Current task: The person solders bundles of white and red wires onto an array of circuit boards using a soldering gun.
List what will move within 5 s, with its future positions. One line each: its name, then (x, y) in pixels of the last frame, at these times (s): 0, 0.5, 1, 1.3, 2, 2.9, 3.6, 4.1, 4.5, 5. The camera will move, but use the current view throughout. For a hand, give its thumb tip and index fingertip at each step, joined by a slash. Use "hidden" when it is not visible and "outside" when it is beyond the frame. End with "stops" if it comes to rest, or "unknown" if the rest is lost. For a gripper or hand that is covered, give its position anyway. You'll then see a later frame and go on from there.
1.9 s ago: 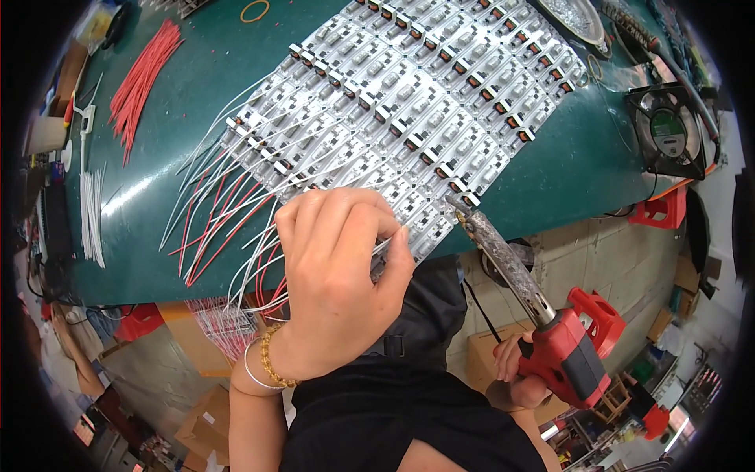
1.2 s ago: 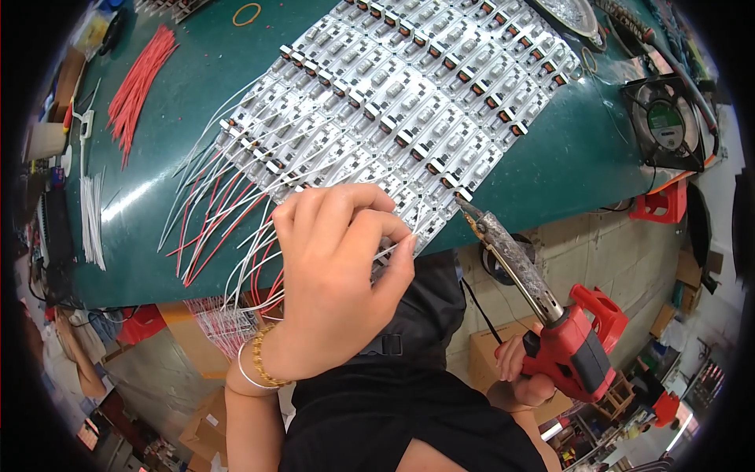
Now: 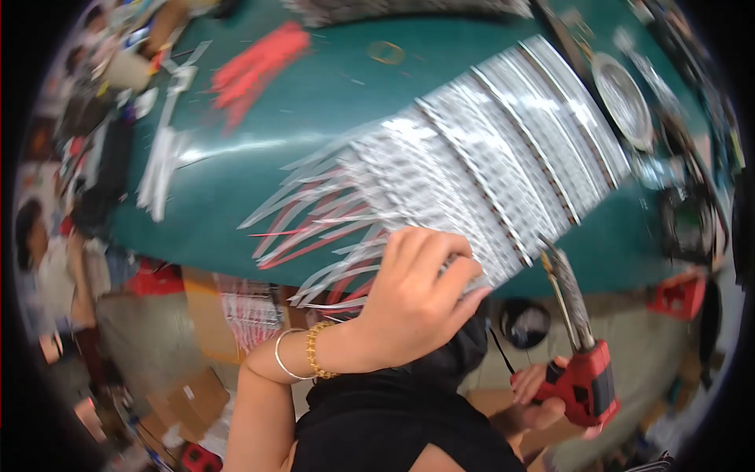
red soldering gun: (586, 361) (595, 316) (590, 296) (587, 293) (563, 249) (567, 264) (570, 252) (558, 263) (563, 282) (567, 270)
bundle of red wires: hidden (286, 45) (200, 47) (232, 57) (370, 146) (378, 145) (378, 150) stops
left hand: (471, 295)/(470, 275) (284, 66)/(277, 60) (211, 51)/(223, 49) (233, 60)/(246, 64) (398, 140)/(379, 143) (398, 142)/(382, 145) (400, 146)/(391, 141) (399, 155)/(389, 154) (399, 155)/(389, 150) (397, 148)/(389, 145)
right hand: (554, 425)/(554, 353) (575, 366)/(574, 315) (561, 343)/(566, 293) (557, 340)/(566, 294) (540, 332)/(534, 303) (525, 318)/(536, 299) (556, 329)/(542, 263) (522, 337)/(534, 295) (516, 327)/(530, 312) (547, 347)/(545, 279)

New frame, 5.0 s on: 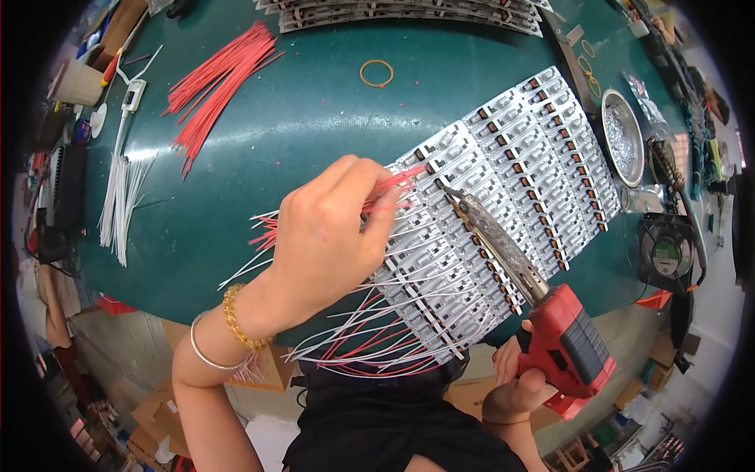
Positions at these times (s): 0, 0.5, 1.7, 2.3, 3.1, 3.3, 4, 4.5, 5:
red soldering gun: (552, 310) (566, 322) (551, 318) (543, 323) (545, 325) (560, 335) (537, 334) (549, 340) (538, 342)
bundle of red wires: (368, 201) (281, 229) (387, 204) (408, 222) (412, 219) (388, 254) (395, 245) (398, 241) (411, 254)
left hand: (385, 194)/(376, 191) (310, 224)/(301, 217) (387, 206)/(382, 205) (409, 223)/(401, 214) (397, 216)/(404, 205) (403, 235)/(411, 221) (408, 241)/(404, 232) (408, 239)/(404, 231) (419, 255)/(414, 248)
right hand: (532, 386)/(529, 313) (545, 389)/(536, 315) (527, 390)/(528, 324) (522, 388)/(508, 362) (519, 392)/(522, 327) (541, 400)/(529, 327) (510, 384)/(503, 380) (516, 398)/(508, 366) (506, 395)/(501, 381)

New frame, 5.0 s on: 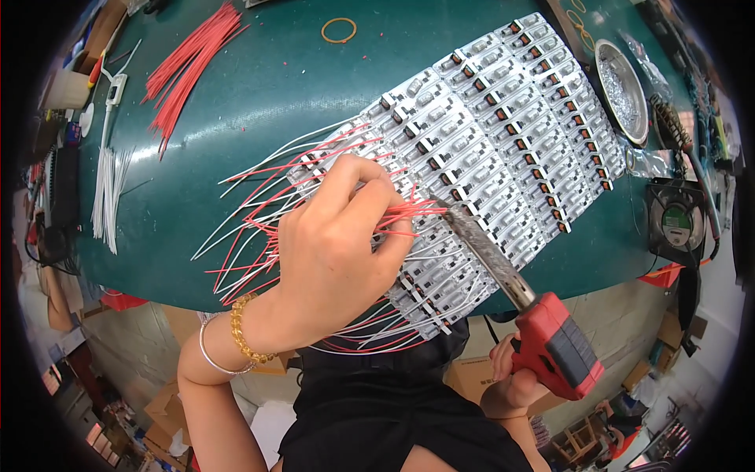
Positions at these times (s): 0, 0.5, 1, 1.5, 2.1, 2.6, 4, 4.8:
red soldering gun: (539, 316) (544, 324) (534, 316) (559, 328) (542, 330) (544, 335) (544, 342) (534, 347)
bundle of red wires: (385, 217) (385, 217) (383, 214) (336, 204) (393, 227) hidden (410, 248) (421, 265)
left hand: (395, 219)/(386, 210) (397, 218)/(387, 208) (390, 212)/(383, 205) (355, 198)/(363, 188) (415, 223)/(400, 223) unknown
right hand: (504, 377)/(500, 361) (504, 372)/(500, 352) (500, 377)/(512, 323) (535, 397)/(528, 317) (526, 392)/(500, 364) (499, 389)/(494, 361) (497, 382)/(497, 372) (497, 390)/(499, 384)

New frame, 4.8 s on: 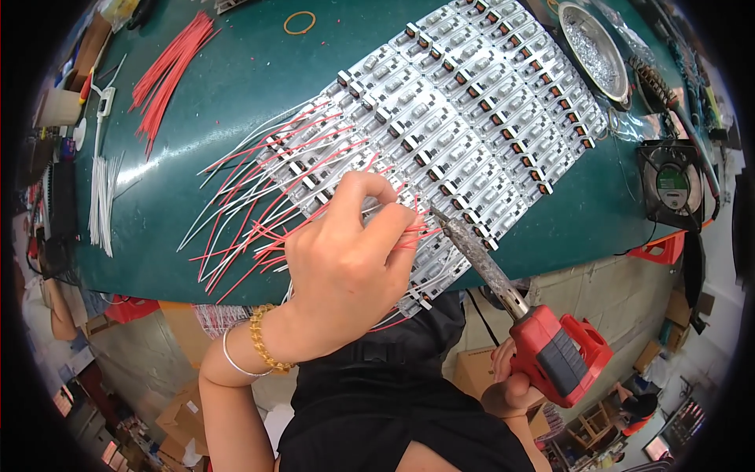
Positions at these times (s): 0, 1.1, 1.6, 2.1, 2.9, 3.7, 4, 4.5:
red soldering gun: (533, 327) (545, 326) (558, 339) (536, 335) (556, 347) (538, 345) (546, 351) (566, 347)
bundle of red wires: (398, 240) (391, 236) (409, 249) (410, 262) (426, 263) hidden hidden (374, 265)
left hand: (405, 227)/(401, 224) (393, 220)/(394, 216) (430, 231)/(417, 231) (426, 229)/(413, 236) (432, 249)/(431, 248) unknown
right hand: (495, 374)/(500, 369) (529, 396)/(505, 371) (537, 404)/(519, 330) (498, 378)/(503, 383) (533, 406)/(516, 370) (501, 392)/(503, 384) (500, 396)/(505, 384) (542, 408)/(532, 331)

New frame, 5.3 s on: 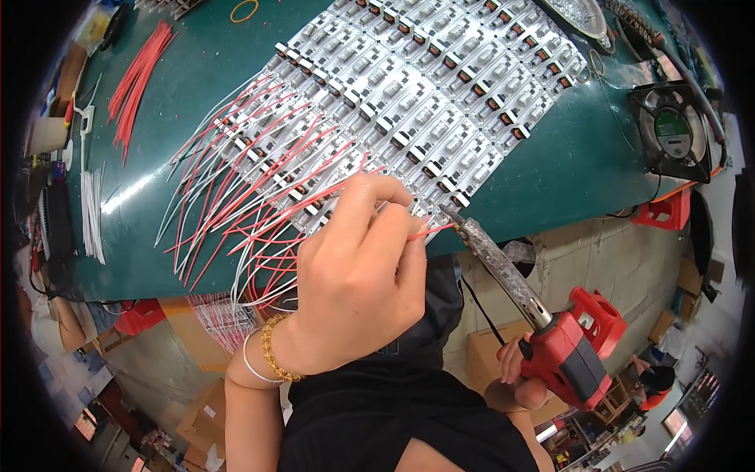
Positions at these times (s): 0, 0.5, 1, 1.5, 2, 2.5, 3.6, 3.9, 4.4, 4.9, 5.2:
red soldering gun: (553, 334) (553, 339) (556, 335) (537, 332) (553, 331) (557, 340) (574, 318) (586, 294) (558, 155) (526, 98) (559, 100)
circuit board panel with wire leads: (394, 109) (394, 109) (394, 109) (394, 109) (394, 109) (394, 109) (394, 109) (371, 145) (352, 145) (355, 161) (368, 155)
bundle of red wires: (413, 237) (438, 220) (415, 219) (418, 214) (415, 222) (442, 229) hidden hidden hidden hidden hidden
left hand: (407, 231)/(408, 230) (413, 225)/(410, 229) (407, 224)/(403, 225) (407, 222)/(401, 223) (416, 228)/(404, 227) (424, 239)/(423, 235) (388, 248)/(395, 211) (346, 290)/(339, 249) (339, 316)/(310, 244) (322, 291)/(279, 185) (251, 217)/(223, 154)
right hand: (530, 398)/(508, 372) (511, 398)/(507, 373) (529, 394)/(511, 375) (499, 394)/(502, 358) (529, 390)/(512, 375) (541, 403)/(513, 377) (545, 387)/(538, 304) (555, 369)/(551, 283) (527, 199)/(557, 176) (516, 140)/(547, 97) (548, 157)/(575, 120)

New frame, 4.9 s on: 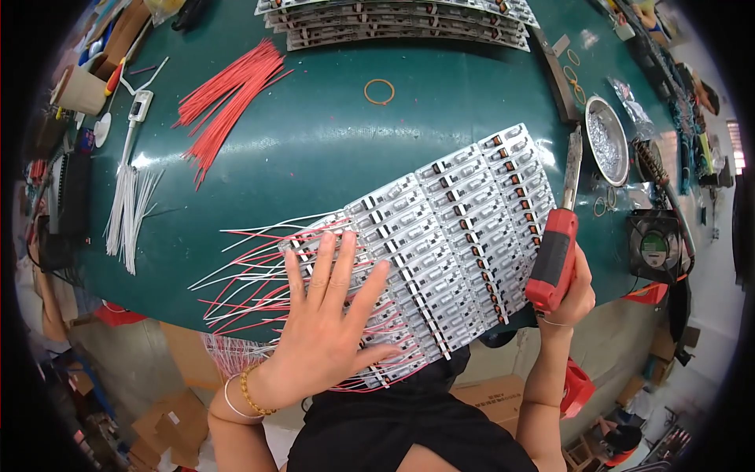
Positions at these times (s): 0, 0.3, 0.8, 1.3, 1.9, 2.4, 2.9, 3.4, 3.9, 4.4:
red soldering gun: (559, 231) (578, 231) (670, 283) (641, 300) (573, 279) (537, 287) (536, 286) (541, 299) (533, 296) (640, 233)
bundle of red wires: hidden hidden (252, 78) (202, 112) (385, 153) (390, 170) (397, 172) (407, 171) (409, 171) (379, 174)
left hand: (390, 348)/(382, 266) (356, 287)/(350, 233) (248, 99)/(249, 82) (184, 79)/(201, 72) (406, 167)/(387, 169) (403, 188)/(380, 185) (406, 186)/(385, 185) (406, 189)/(390, 183) (410, 187)/(391, 183) (392, 188)/(373, 186)
right hand: (543, 257)/(574, 237) (560, 269)/(585, 249) (635, 307)/(646, 294) (603, 319)/(606, 309) (547, 351)/(545, 283) (527, 359)/(509, 298) (505, 348)/(507, 321) (503, 357)/(517, 316) (500, 364)/(518, 308) (623, 274)/(626, 257)

